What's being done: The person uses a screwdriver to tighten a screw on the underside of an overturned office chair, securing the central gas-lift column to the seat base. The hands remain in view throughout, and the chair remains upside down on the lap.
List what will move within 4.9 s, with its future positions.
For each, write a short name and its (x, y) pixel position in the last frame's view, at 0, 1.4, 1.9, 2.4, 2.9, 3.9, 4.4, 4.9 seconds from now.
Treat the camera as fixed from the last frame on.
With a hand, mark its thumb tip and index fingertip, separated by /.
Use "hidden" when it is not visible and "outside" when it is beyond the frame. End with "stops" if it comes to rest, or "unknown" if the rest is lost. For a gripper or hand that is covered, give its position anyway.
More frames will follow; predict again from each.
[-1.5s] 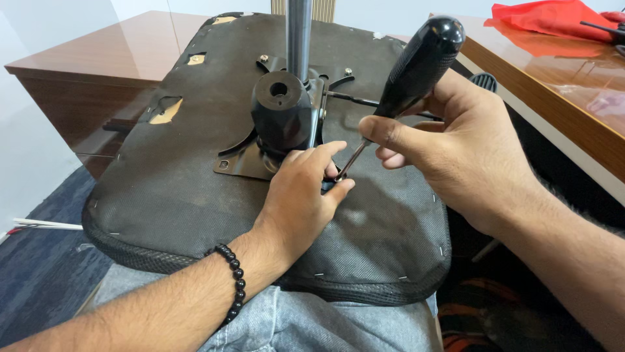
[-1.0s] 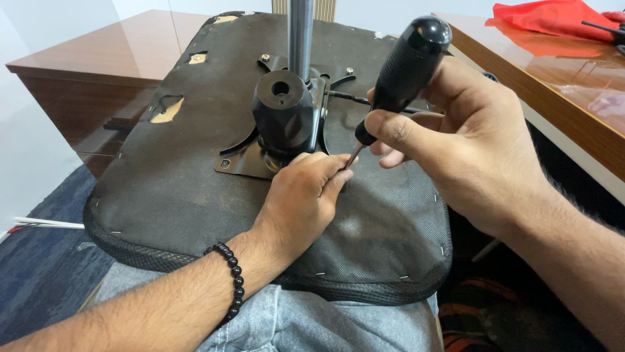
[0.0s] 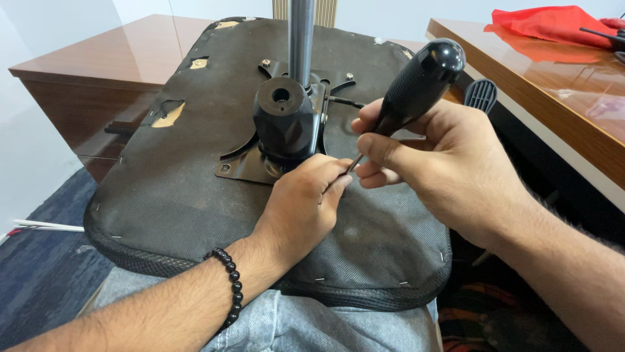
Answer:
black-handled screwdriver: (404, 102) (393, 102) (378, 96) (380, 98) (384, 105) (396, 100) (391, 114) (403, 99)
right hand: (365, 143)/(359, 130) (364, 144)/(354, 131) (368, 140)/(356, 127) (356, 141)/(347, 125) (362, 151)/(350, 115) (354, 143)/(359, 115) (354, 156)/(354, 136) (363, 142)/(365, 122)

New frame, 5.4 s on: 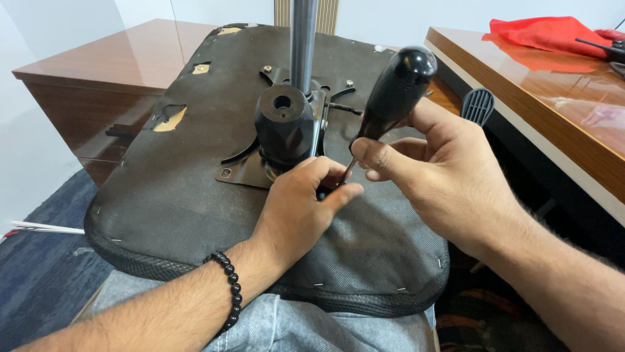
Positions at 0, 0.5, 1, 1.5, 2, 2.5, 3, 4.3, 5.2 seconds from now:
black-handled screwdriver: (390, 102) (404, 101) (392, 93) (399, 99) (414, 106) (402, 105) (396, 106) (404, 100) (375, 93)
left hand: (358, 189)/(347, 179) (351, 185)/(347, 181) (353, 190)/(348, 171) (350, 185)/(351, 177) (351, 184)/(352, 176) (352, 183)/(354, 172) (353, 186)/(354, 176) (351, 185)/(352, 177) (351, 180)/(356, 170)
right hand: (363, 149)/(360, 128) (372, 141)/(369, 104) (373, 140)/(369, 124) (372, 132)/(373, 116) (377, 124)/(388, 95) (382, 132)/(377, 103) (378, 143)/(373, 121) (367, 136)/(370, 123) (365, 139)/(372, 130)

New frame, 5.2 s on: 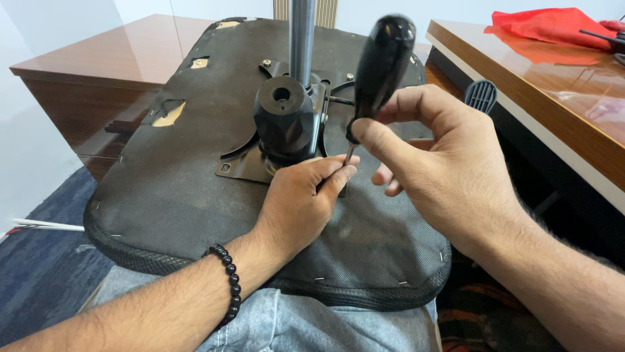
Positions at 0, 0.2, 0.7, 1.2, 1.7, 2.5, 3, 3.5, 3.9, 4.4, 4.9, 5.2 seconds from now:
black-handled screwdriver: (375, 83) (396, 95) (413, 96) (397, 97) (399, 99) (384, 85) (399, 88) (407, 94) (391, 82) (359, 87) (391, 79) (405, 88)
left hand: (351, 172)/(357, 162) (351, 180)/(354, 177) (353, 179)/(352, 170) (351, 179)/(352, 166) (352, 181)/(346, 179) (351, 174)/(348, 171) (355, 175)/(356, 163) (353, 175)/(347, 179) (355, 172)/(355, 165) (355, 175)/(344, 180) (355, 173)/(357, 163) (358, 175)/(355, 166)
right hand: (365, 129)/(372, 120) (364, 138)/(367, 134) (373, 126)/(393, 114) (370, 133)/(363, 94) (366, 132)/(365, 104) (379, 106)/(389, 99) (376, 108)/(395, 88) (373, 109)/(409, 85) (397, 99)/(397, 62) (386, 99)/(385, 74) (389, 102)/(388, 65) (387, 107)/(404, 89)

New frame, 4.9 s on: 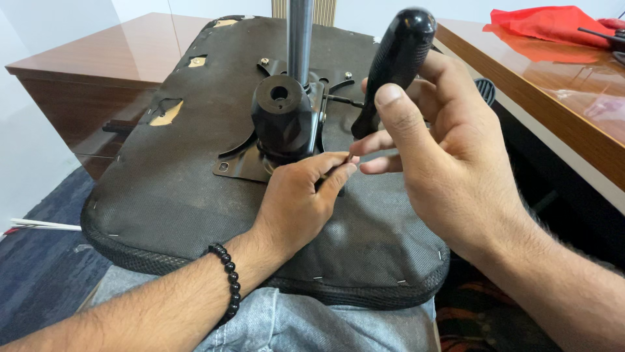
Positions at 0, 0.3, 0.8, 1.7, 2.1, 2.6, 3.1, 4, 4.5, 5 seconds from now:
black-handled screwdriver: (390, 76) (404, 85) (409, 84) (411, 84) (431, 134) (421, 121) (428, 116) (371, 81) (377, 88) (393, 99)
right hand: (388, 99)/(386, 62) (385, 105)/(402, 87) (394, 100)/(418, 64) (421, 105)/(442, 68) (438, 165)/(428, 138) (409, 154)/(411, 125) (403, 128)/(405, 100) (477, 145)/(481, 93) (556, 154)/(571, 108) (554, 161)/(570, 118)

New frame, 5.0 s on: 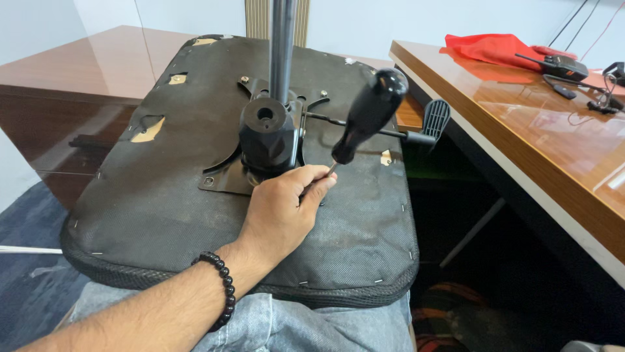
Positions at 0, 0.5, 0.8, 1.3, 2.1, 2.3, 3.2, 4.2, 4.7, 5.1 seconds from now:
black-handled screwdriver: (367, 117) (370, 117) (373, 116) (367, 117) (362, 107) (358, 102) (341, 111) (370, 104) (370, 97) (368, 96)
right hand: (502, 172)/(514, 136) (494, 174)/(507, 142) (474, 179)/(489, 147) (351, 197)/(369, 163) (333, 145)/(344, 141) (334, 147)/(336, 137) (321, 150)/(336, 136) (341, 134)/(359, 117) (344, 136)/(358, 114) (341, 137)/(350, 123)

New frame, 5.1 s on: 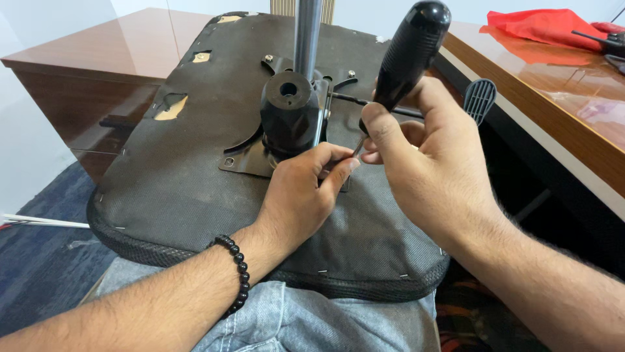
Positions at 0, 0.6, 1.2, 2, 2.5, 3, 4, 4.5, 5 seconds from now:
black-handled screwdriver: (401, 68) (394, 73) (390, 77) (399, 64) (400, 66) (410, 75) (400, 68) (390, 64) (415, 69)
right hand: (370, 113)/(379, 98) (363, 117)/(384, 97) (357, 121)/(374, 105) (372, 115)/(368, 106) (373, 115)/(375, 106) (368, 120)/(378, 108) (367, 113)/(383, 109) (363, 121)/(381, 112) (372, 107)/(391, 98)

